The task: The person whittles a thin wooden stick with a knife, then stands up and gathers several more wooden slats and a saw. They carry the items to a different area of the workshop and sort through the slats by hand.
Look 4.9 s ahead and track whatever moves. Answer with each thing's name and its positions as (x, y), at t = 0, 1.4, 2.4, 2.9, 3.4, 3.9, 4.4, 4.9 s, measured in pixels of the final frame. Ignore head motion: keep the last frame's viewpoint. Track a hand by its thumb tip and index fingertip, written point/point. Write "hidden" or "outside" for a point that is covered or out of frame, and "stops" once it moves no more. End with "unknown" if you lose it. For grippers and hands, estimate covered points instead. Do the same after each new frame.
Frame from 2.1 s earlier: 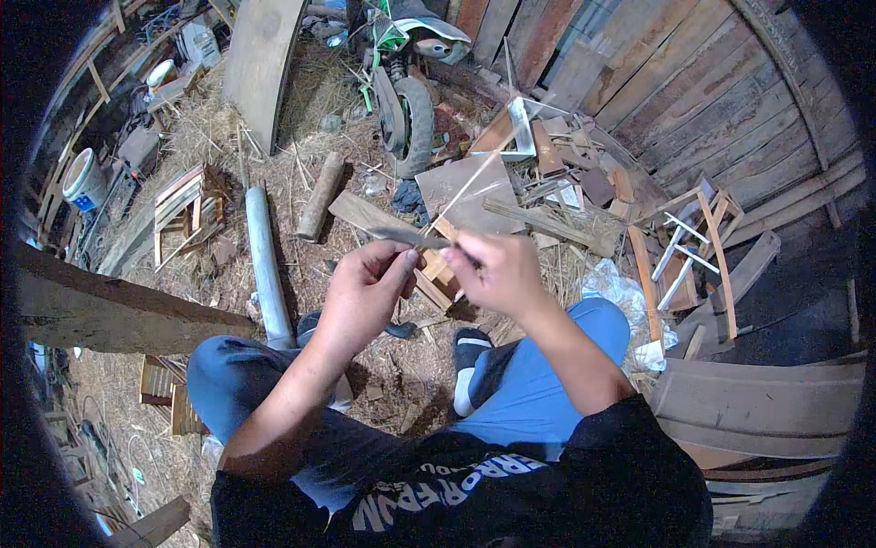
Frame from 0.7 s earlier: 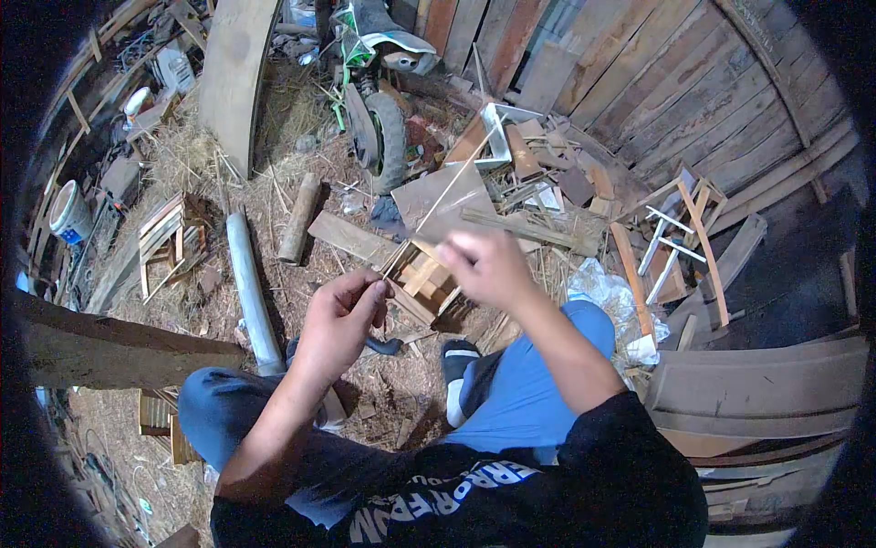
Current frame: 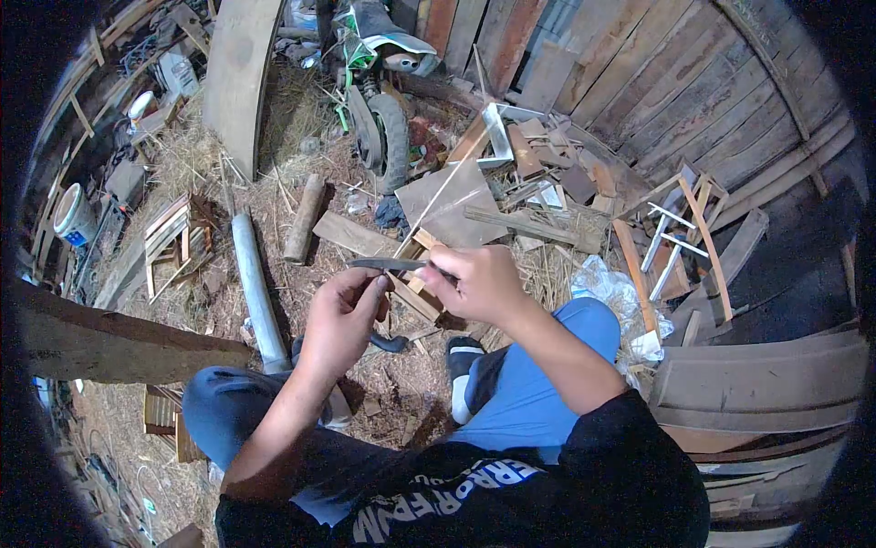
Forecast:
thin wooden stick: (434, 201) (442, 213) (446, 251) (449, 244) (433, 235) (409, 233) (414, 236) (426, 233)
knife with a dark handle: (404, 266) (420, 262) (491, 206) (485, 192) (438, 225) (418, 253) (404, 290) (394, 288)
left hand: (382, 280)/(388, 287) (381, 301)/(383, 308) (404, 311)/(408, 315) (392, 315)/(398, 316) (384, 308)/(388, 311) (374, 299)/(379, 302) stops
right hand: (424, 273)/(439, 272) (435, 263)/(442, 258) (463, 225)/(462, 232) (485, 220)/(483, 234) (452, 246)/(459, 252) (429, 265)/(441, 270) (416, 285)/(428, 289) (411, 296)/(422, 299)

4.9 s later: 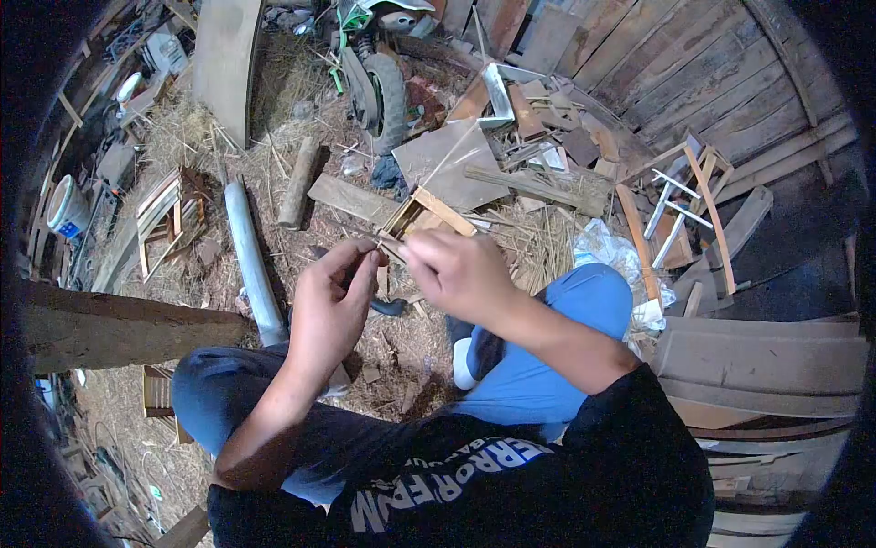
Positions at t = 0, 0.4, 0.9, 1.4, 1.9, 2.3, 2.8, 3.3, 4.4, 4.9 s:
thin wooden stick: (426, 181) (417, 185) (422, 188) (423, 182) (419, 187) (421, 183) (428, 191) (454, 210) (446, 210) (442, 199)
knife with a dark handle: (391, 241) (423, 182) (406, 234) (388, 244) (403, 237) (406, 231) (432, 198) (521, 133) (473, 148) (436, 215)
left hand: (374, 255)/(380, 258) (372, 259)/(376, 260) (376, 260)/(381, 263) (374, 258)/(383, 265) (374, 263)/(385, 273) (374, 263)/(383, 270) (378, 269)/(388, 277) (389, 282)/(395, 290) (401, 267)/(408, 267) (399, 263)/(406, 266)
right hand: (410, 249)/(422, 253) (437, 206)/(448, 211) (421, 240)/(426, 237) (418, 242)/(423, 244) (418, 246)/(424, 242) (425, 243)/(427, 237) (446, 214)/(457, 219) (512, 149)/(498, 161) (493, 183)/(498, 196) (448, 224)/(454, 231)

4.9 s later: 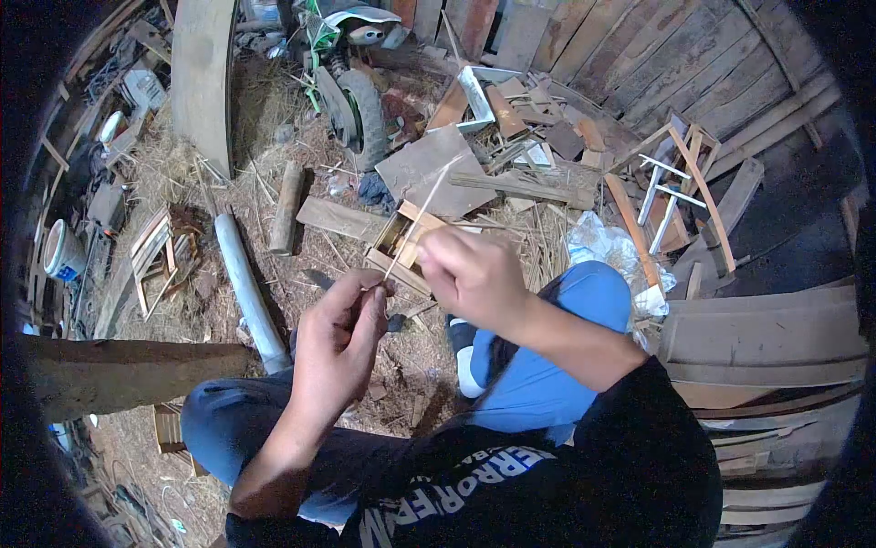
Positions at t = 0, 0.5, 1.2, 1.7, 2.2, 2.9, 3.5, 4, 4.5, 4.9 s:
thin wooden stick: (418, 221) (412, 226) (402, 225) (410, 226) (413, 223) (406, 219) (406, 222) (237, 175) (255, 233) (314, 254)
knife with a dark handle: (412, 237) (410, 224) (426, 194) (433, 201) (430, 201) (393, 233) (430, 191) (408, 203) (419, 221) (442, 197)
left hand: (380, 290)/(389, 292) (379, 296)/(386, 296) (368, 299)/(372, 293) (376, 295)/(376, 291) (376, 292)/(378, 287) (368, 293)/(374, 288) (366, 298)/(369, 289) (268, 227)/(278, 226) (258, 237)/(258, 226) (307, 261)/(303, 249)
right hand: (425, 246)/(433, 252) (427, 239)/(441, 244) (439, 231)/(443, 232) (453, 223)/(457, 220) (452, 214)/(453, 214) (429, 241)/(430, 234) (446, 206)/(455, 205) (422, 225)/(424, 256) (396, 274)/(410, 259) (429, 246)/(456, 232)

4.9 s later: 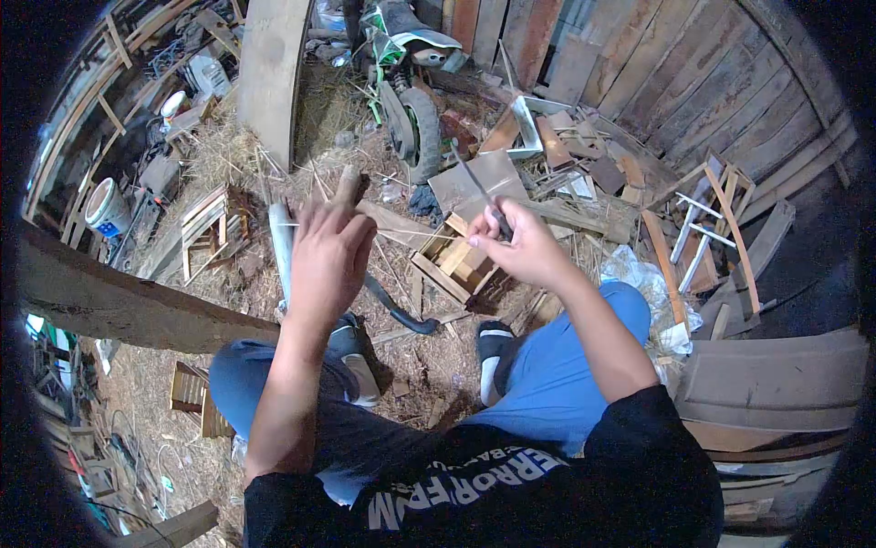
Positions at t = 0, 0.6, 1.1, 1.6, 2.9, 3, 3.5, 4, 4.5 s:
thin wooden stick: (376, 230) (446, 170) (459, 171) (453, 195) (462, 201) (460, 197) (445, 203) (445, 207) (448, 200)
knife with a dark handle: (487, 200) (478, 199) (436, 226) (467, 211) (442, 242) (462, 220) (460, 216) (442, 239) (423, 259)
left hand: (369, 234)/(368, 224) (401, 248)/(406, 260) (413, 254)/(422, 266) (412, 263)/(419, 270) (407, 275)/(412, 276) (408, 275)/(414, 277) (410, 271)/(413, 281) (408, 277)/(413, 285) (403, 272)/(409, 280)
right hand: (473, 239)/(496, 230) (491, 219)/(490, 205) (460, 240)/(463, 231) (475, 220)/(478, 212) (463, 242)/(467, 246) (468, 232)/(472, 235) (469, 226)/(474, 228) (460, 240)/(464, 237) (447, 255)/(454, 253)

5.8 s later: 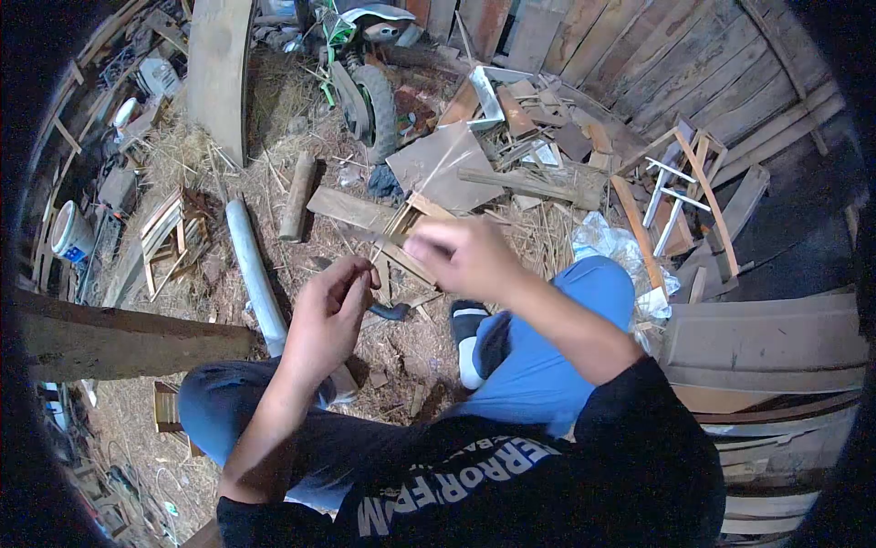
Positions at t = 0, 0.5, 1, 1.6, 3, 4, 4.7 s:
thin wooden stick: (420, 189) (429, 225) (438, 199) (409, 195) (448, 209) (416, 199) (414, 207)
knife with a dark handle: (391, 240) (477, 147) (454, 169) (411, 208) (496, 151) (429, 192) (408, 214)
left hand: (366, 271)/(374, 278) (383, 289)/(389, 300) (381, 276)/(390, 286) (364, 277)/(370, 276) (395, 283)/(401, 292) (372, 274)/(377, 276) (372, 277)/(375, 281)
right hand: (410, 245)/(419, 240) (465, 167)/(452, 180) (449, 185)/(447, 187) (427, 228)/(432, 228) (484, 161)/(477, 175) (442, 210)/(440, 216) (422, 231)/(422, 239)

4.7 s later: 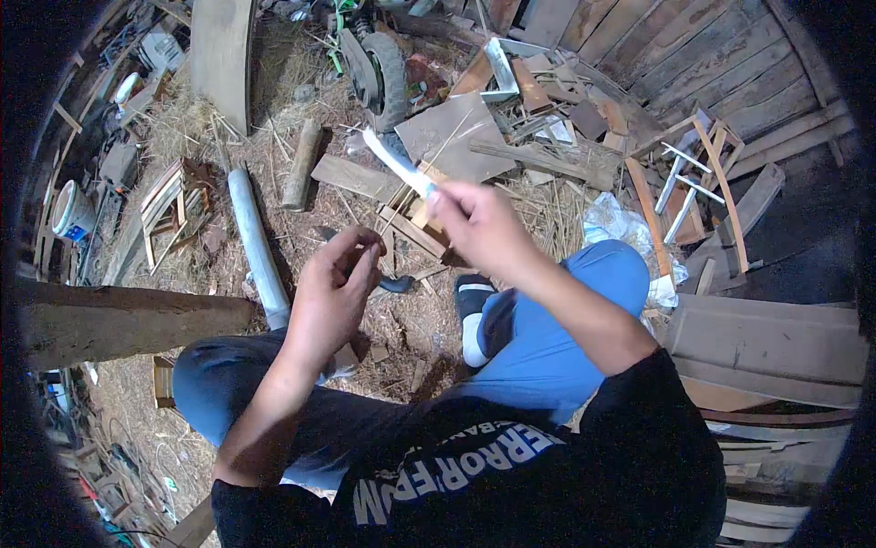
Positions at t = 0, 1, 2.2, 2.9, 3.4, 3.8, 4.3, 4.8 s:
thin wooden stick: (424, 175) (428, 169) (460, 171) (446, 180) (419, 178) (410, 182) stops
knife with a dark handle: (418, 182) (400, 195) (499, 126) (463, 147) (408, 187) (411, 183) (398, 196) (398, 196)
left hand: (375, 250)/(379, 254) (379, 251)/(379, 251) (391, 257)/(398, 267) (395, 250)/(409, 256) (383, 249)/(390, 256) (375, 249)/(379, 255) (372, 249)/(372, 252) (371, 247)/(372, 252)
right hand: (432, 201)/(431, 210) (416, 218)/(419, 230) (482, 147)/(477, 154) (450, 173)/(442, 181) (434, 204)/(432, 212) (428, 208)/(429, 215) (422, 214)/(425, 223) (415, 219)/(418, 224)

